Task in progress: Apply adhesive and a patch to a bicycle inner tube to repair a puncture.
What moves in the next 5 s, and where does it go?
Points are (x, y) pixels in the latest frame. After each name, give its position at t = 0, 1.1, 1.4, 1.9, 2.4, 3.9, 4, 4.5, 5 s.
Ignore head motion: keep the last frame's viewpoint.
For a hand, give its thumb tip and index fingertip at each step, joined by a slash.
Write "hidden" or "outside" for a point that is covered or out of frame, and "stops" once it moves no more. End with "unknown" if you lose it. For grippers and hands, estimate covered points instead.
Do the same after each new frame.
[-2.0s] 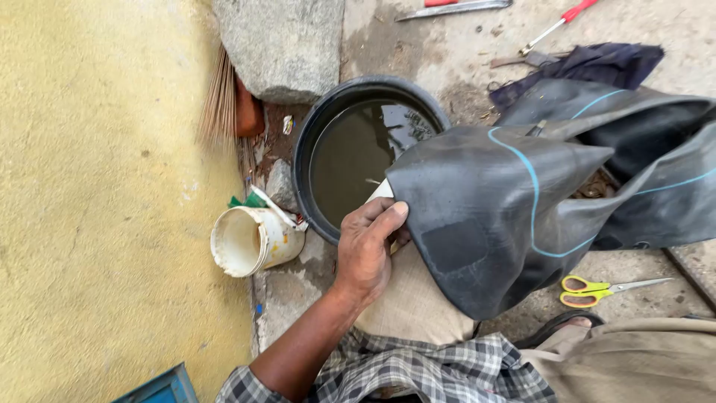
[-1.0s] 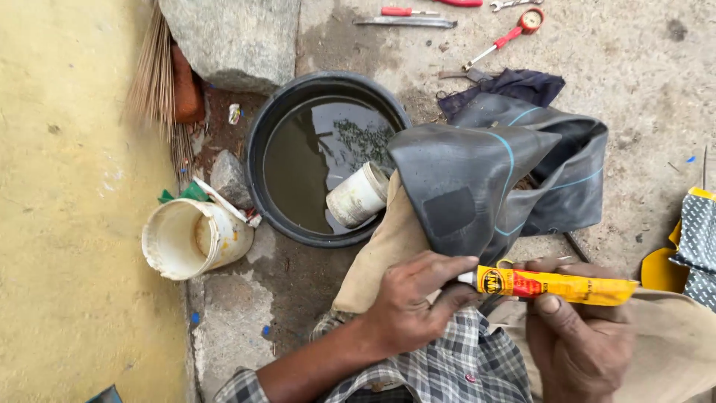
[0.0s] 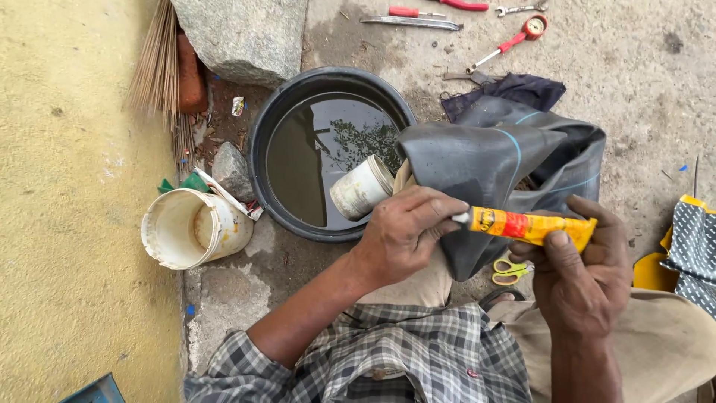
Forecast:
yellow adhesive tube: (530, 227) (520, 232) (522, 232) (518, 233) (519, 232) (517, 221) (516, 221) (531, 215) (517, 224)
small white cap: (461, 217) hidden hidden hidden (458, 219) (464, 214) (462, 213) (446, 200) (432, 200)
left hand: (453, 226)/(461, 201) (461, 226)/(462, 216) (457, 216)/(448, 218) (459, 219)/(451, 220) (291, 131)/(295, 94) (459, 223)/(465, 201) (459, 221)/(464, 205) (446, 206)/(445, 196) (432, 206)/(432, 195)
right hand: (562, 233)/(574, 210) (542, 241)/(557, 223) (538, 241)/(553, 225) (532, 239)/(544, 222) (546, 239)/(551, 222) (548, 224)/(546, 206) (547, 224)/(545, 205) (556, 220)/(560, 206) (533, 225)/(549, 209)

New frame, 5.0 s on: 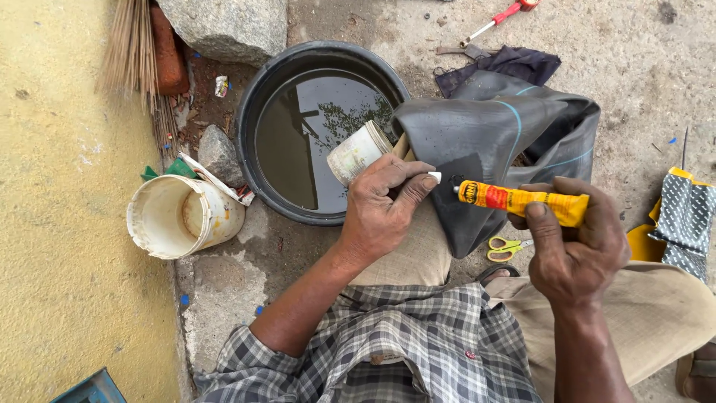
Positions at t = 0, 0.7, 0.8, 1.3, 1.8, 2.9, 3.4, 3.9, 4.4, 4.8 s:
yellow adhesive tube: (521, 201) (520, 202) (531, 198) (514, 181) (526, 177) (499, 189) (568, 198) (544, 196) stops
small white cap: (434, 177) (432, 177) (432, 178) (431, 178) (428, 176) (429, 179) (453, 190) (466, 187) (465, 186) (478, 184)
left hand: (435, 183)/(433, 172) (431, 182)/(429, 175) (430, 183)/(430, 176) (428, 183)/(428, 176) (425, 180)/(426, 175) (427, 182)/(426, 177) (445, 190)/(454, 190) (464, 195)/(460, 189) (475, 196)/(457, 144) (468, 197)/(462, 166)
right hand: (538, 202)/(555, 186) (530, 202)/(551, 186) (539, 197)/(560, 185) (524, 179)/(544, 160) (531, 176)/(552, 156) (508, 189)/(527, 171) (605, 197)/(602, 187) (579, 195)/(581, 179) (577, 198)/(575, 180) (580, 196)/(576, 182)

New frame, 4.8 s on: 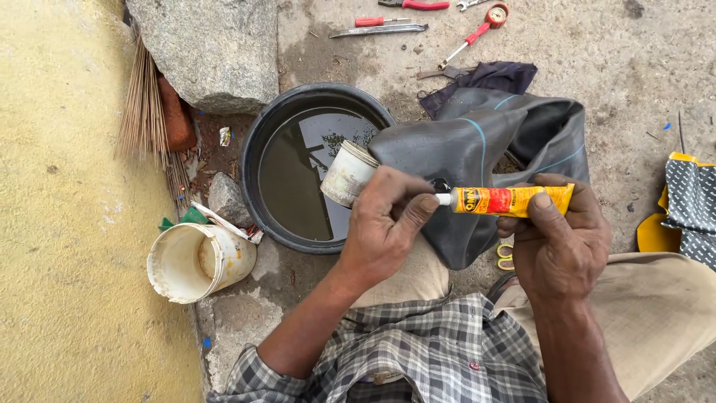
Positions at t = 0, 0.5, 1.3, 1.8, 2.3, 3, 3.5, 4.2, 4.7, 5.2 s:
black rubber inner tube with blue stripe: (481, 159) (481, 159) (491, 167) (489, 181) (464, 175) stops
yellow adhesive tube: (510, 200) (506, 199) (620, 375) hidden hidden hidden hidden hidden hidden hidden
small white cap: (443, 199) (450, 205) (620, 350) hidden hidden hidden hidden hidden hidden hidden
left hand: (435, 213)/(425, 184) (445, 209)/(439, 192) (394, 231)/(373, 201) (445, 253)/(443, 215) (437, 276)/(437, 241) (437, 279)/(436, 240) (439, 275)/(439, 240) (430, 278)/(433, 243) stops
right hand: (544, 197)/(540, 183) (542, 188)/(532, 174) outside (601, 273)/(618, 243) (415, 283)/(419, 231) (410, 271)/(417, 223) (399, 272)/(408, 222) (414, 259)/(427, 212) (425, 252)/(436, 210) (428, 274)/(437, 232)

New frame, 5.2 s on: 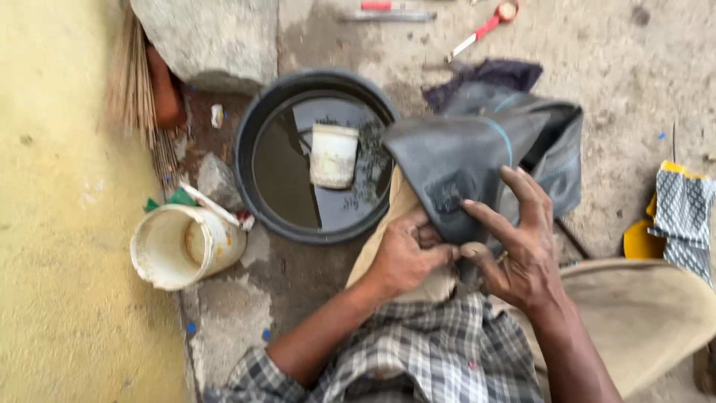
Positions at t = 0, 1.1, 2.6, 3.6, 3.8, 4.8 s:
right hand: (457, 249)/(468, 208) (453, 236)/(458, 194) (426, 240)/(437, 193) (461, 239)/(474, 199) (454, 256)/(464, 215) (451, 245)/(461, 202)

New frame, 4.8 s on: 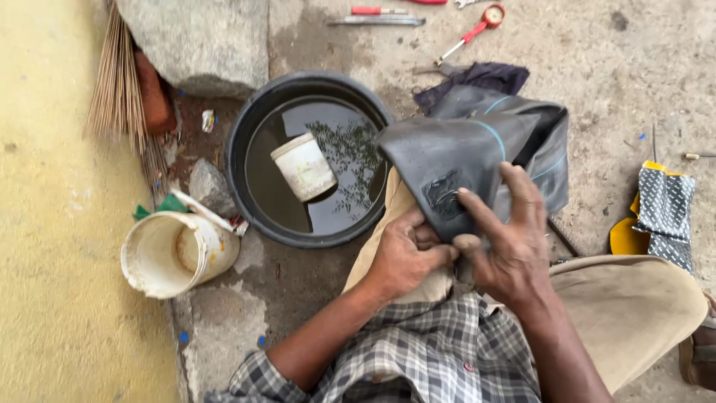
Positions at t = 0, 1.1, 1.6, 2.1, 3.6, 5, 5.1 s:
black rubber inner tube with blue stripe: (475, 160) (477, 161) (477, 162) (480, 165) (487, 164) stops
right hand: (449, 241)/(458, 199) (444, 223)/(461, 175) (462, 226)/(468, 182) (448, 238)/(442, 192) (446, 257)/(447, 213) (480, 247)/(495, 200) (464, 245)/(470, 206)

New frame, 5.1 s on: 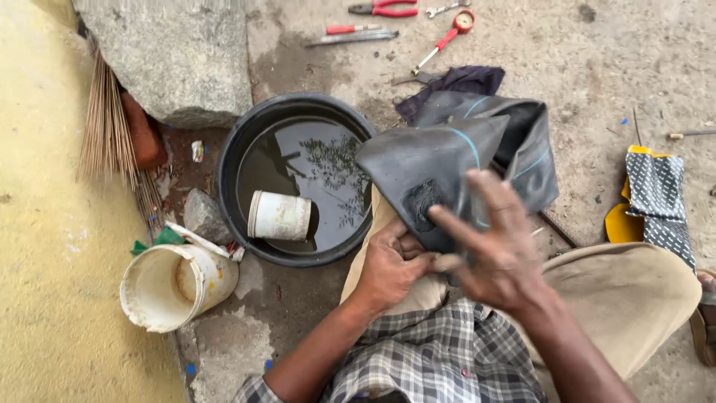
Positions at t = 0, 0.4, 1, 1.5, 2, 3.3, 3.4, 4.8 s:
right hand: (440, 248)/(443, 209) (428, 241)/(436, 191) (436, 235)/(444, 187) (440, 252)/(448, 205) (429, 260)/(423, 201) (424, 268)/(430, 219) (425, 245)/(433, 203) (424, 246)/(429, 200)

